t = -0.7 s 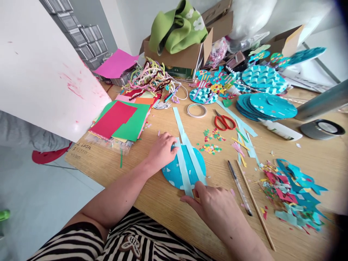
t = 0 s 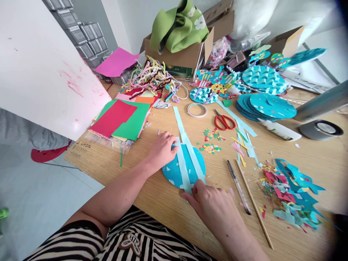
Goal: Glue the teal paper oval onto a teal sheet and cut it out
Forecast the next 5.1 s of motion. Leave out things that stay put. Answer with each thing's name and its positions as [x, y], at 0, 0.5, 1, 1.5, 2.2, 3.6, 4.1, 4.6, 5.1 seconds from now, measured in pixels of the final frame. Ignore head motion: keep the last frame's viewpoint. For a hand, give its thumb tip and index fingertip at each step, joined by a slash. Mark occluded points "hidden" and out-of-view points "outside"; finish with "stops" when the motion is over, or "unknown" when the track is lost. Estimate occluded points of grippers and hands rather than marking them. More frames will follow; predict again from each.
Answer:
light blue paper strip: [179, 124] [179, 124] [179, 124] [179, 124] [179, 122] [190, 104] [180, 157] [175, 166] [174, 167]
left hand: [177, 147]/[178, 144] [177, 147]/[178, 144] [177, 147]/[178, 143] [176, 144]/[177, 140] [177, 131]/[183, 133] [176, 107]/[183, 111] [176, 168]/[208, 162] [154, 153]/[169, 152] [168, 144]/[171, 135]
right hand: [187, 191]/[197, 194] [193, 186]/[197, 196] [195, 187]/[199, 197] [195, 183]/[199, 194] [187, 181]/[183, 174] [188, 180]/[184, 176] [202, 180]/[208, 162] [196, 186]/[194, 186] [182, 191]/[177, 193]

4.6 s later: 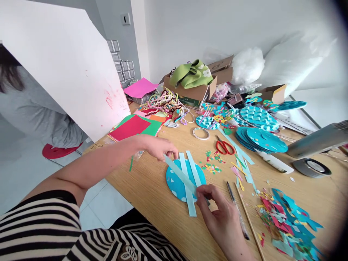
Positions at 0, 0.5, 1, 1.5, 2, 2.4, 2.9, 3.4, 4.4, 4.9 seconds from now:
light blue paper strip: [181, 175] [179, 177] [176, 180] stops
left hand: [164, 161]/[176, 163] [175, 156]/[178, 150] [173, 159]/[176, 156] [172, 160]/[176, 155] [171, 160]/[177, 154] [171, 160]/[177, 154] [174, 159]/[177, 152] [180, 158]/[181, 157] [179, 189]/[185, 185] [180, 187]/[183, 183]
right hand: [198, 194]/[195, 195] [184, 198]/[180, 202] [180, 203]/[174, 203] [180, 204]/[173, 204] [180, 205]/[172, 205] [182, 202]/[175, 204] [191, 191]/[188, 182] [204, 188]/[199, 178] [198, 187]/[198, 179] [191, 191]/[189, 182]

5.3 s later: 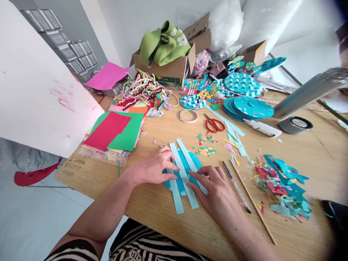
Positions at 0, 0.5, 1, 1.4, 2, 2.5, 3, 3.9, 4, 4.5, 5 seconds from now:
left hand: [177, 178]/[179, 172] [167, 145]/[171, 138] [160, 139]/[163, 131] [165, 144]/[170, 133] [167, 148]/[176, 138] [166, 152]/[172, 154] [177, 164]/[182, 170] [161, 148]/[171, 145] [159, 146]/[165, 141] [162, 146]/[161, 155] [162, 150]/[161, 161]
right hand: [191, 182]/[188, 173] [205, 170]/[201, 163] [216, 163]/[211, 160] [213, 165]/[208, 160] [202, 173]/[196, 167] [201, 173]/[194, 166] [201, 180]/[185, 178] [207, 169]/[207, 154] [211, 167]/[212, 153] [213, 167]/[211, 156] [209, 163]/[205, 154]

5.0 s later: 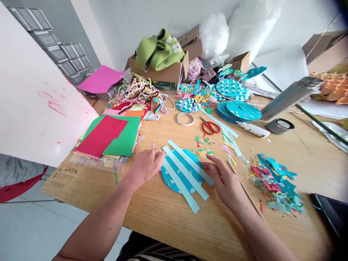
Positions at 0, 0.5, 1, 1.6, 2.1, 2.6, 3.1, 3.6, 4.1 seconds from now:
light blue paper strip: [190, 161] [190, 161] [190, 161] [191, 157] [203, 152] [188, 167] [182, 162] [165, 164] [168, 154]
left hand: [162, 154]/[161, 166] [171, 158]/[168, 161] [186, 172]/[188, 167] [184, 168]/[187, 159] [177, 156]/[180, 147] [182, 158]/[182, 161] [174, 152]/[170, 156] [166, 145]/[163, 148] [168, 147]/[164, 146]
right hand: [210, 165]/[204, 157] [206, 167]/[203, 161] [201, 171]/[202, 164] [206, 166]/[204, 160] [215, 163]/[213, 156] [200, 179]/[196, 172] [192, 185]/[188, 179] [192, 176]/[189, 177] [173, 159]/[174, 157]

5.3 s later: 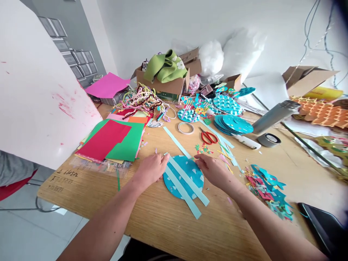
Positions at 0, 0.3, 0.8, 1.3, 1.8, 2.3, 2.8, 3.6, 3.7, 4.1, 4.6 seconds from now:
light blue paper strip: [187, 179] [187, 179] [187, 179] [181, 182] [180, 182] [179, 180] [183, 146] stops
light blue paper strip: [181, 188] [181, 188] [181, 188] [181, 188] [181, 188] [181, 188] [181, 188] [169, 167] [170, 154] [172, 136] [172, 136]
left hand: [171, 155]/[165, 169] [165, 151]/[162, 159] [163, 149]/[160, 158] [161, 161]/[160, 159] [158, 165]/[162, 160] stops
right hand: [198, 160]/[194, 159] [200, 170]/[195, 167] [197, 169]/[193, 167] [176, 151]/[172, 148] [175, 151]/[174, 149] [184, 149]/[183, 150] [179, 124]/[175, 124] [174, 139]/[173, 139] [177, 129]/[176, 130] [181, 128]/[181, 124] [181, 151]/[186, 149]

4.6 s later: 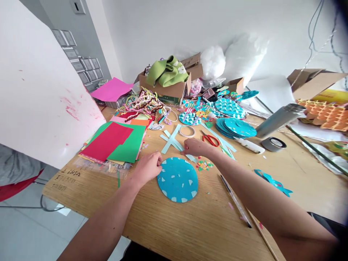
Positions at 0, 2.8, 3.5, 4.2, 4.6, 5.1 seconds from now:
teal paper oval: [177, 180] [177, 180] [180, 184] stops
white glue bottle: [251, 146] [236, 172] [219, 166] [216, 165] stops
left hand: [159, 167]/[161, 164] [167, 159]/[168, 158] [169, 183]/[179, 162] [168, 195]/[180, 165] [168, 187]/[178, 163] [166, 179]/[175, 161]
right hand: [181, 154]/[186, 152] [254, 159]/[249, 168] [220, 169]/[222, 165] [219, 162]/[217, 164] [218, 165]/[217, 164] [217, 163]/[214, 163]

